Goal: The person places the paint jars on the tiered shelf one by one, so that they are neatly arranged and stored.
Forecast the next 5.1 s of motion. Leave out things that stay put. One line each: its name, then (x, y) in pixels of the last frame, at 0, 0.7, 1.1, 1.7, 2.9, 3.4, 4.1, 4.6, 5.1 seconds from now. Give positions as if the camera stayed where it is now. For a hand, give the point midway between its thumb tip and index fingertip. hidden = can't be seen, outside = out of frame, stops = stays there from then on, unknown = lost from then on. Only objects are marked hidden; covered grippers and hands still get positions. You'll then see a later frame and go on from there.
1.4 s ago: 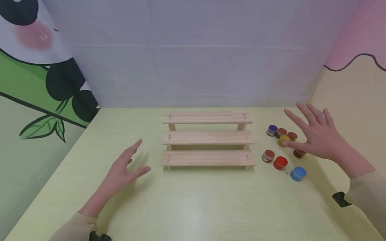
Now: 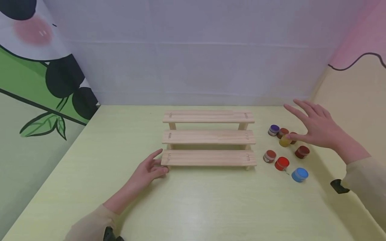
purple-lidded paint jar: (274, 130) (274, 130) (274, 130) (274, 130) (270, 124) (268, 121) (265, 118) (268, 107) (259, 98)
left hand: (160, 158) (166, 152) stops
right hand: (279, 122) (273, 115) (269, 115) (267, 121) (263, 125) (260, 121) (258, 118) (259, 106) (251, 97)

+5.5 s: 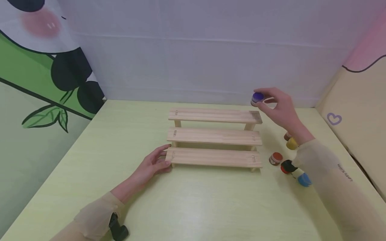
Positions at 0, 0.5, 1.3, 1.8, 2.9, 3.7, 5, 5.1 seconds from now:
purple-lidded paint jar: (257, 99) (240, 100) (213, 110) (202, 113) (184, 107) (180, 115) stops
right hand: (251, 98) (234, 98) (207, 109) (196, 111) (178, 105) (174, 113) stops

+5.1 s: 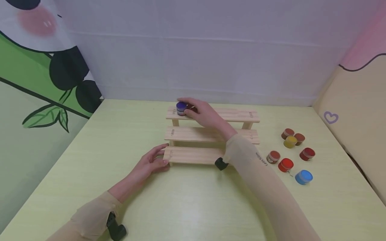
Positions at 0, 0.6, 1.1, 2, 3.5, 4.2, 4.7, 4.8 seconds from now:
right hand: (176, 106) (177, 106) (180, 101) (212, 101) (282, 120) (293, 131) stops

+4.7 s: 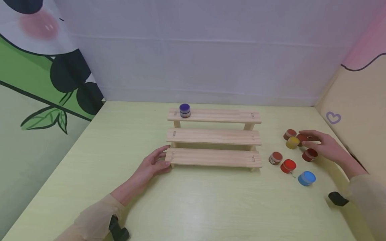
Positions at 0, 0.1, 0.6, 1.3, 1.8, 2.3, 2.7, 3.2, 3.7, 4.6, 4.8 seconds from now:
reddish-brown paint jar: (302, 139) (301, 139) (303, 138) (305, 134) (301, 126) (293, 119) (283, 112) (263, 118) (244, 116) (222, 109) (218, 108)
right hand: (294, 137) (294, 137) (296, 136) (299, 131) (295, 125) (287, 117) (277, 111) (259, 113) (240, 112) (216, 106) (212, 105)

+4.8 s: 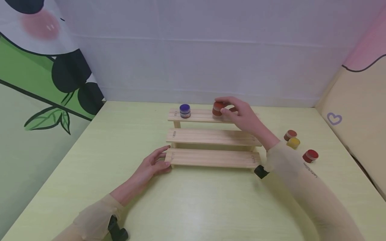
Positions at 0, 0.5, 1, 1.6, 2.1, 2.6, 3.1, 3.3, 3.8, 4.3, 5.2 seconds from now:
right hand: (212, 105) (209, 104) (210, 105) (211, 107) (211, 109) (210, 109) (215, 106) (217, 106) (225, 106) (245, 108) (286, 126)

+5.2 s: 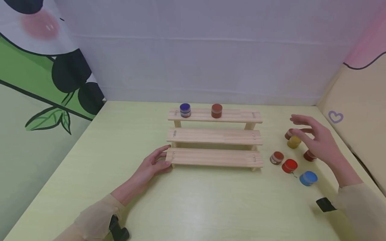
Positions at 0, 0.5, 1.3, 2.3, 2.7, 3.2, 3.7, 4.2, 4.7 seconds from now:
dark red paint jar: (309, 156) (309, 156) (312, 154) (314, 139) (304, 134) (296, 131) (282, 127) (267, 122) (260, 118)
right hand: (285, 124) (300, 140) (304, 152) (305, 137) (296, 132) (288, 129) (275, 127) (260, 121) (251, 116)

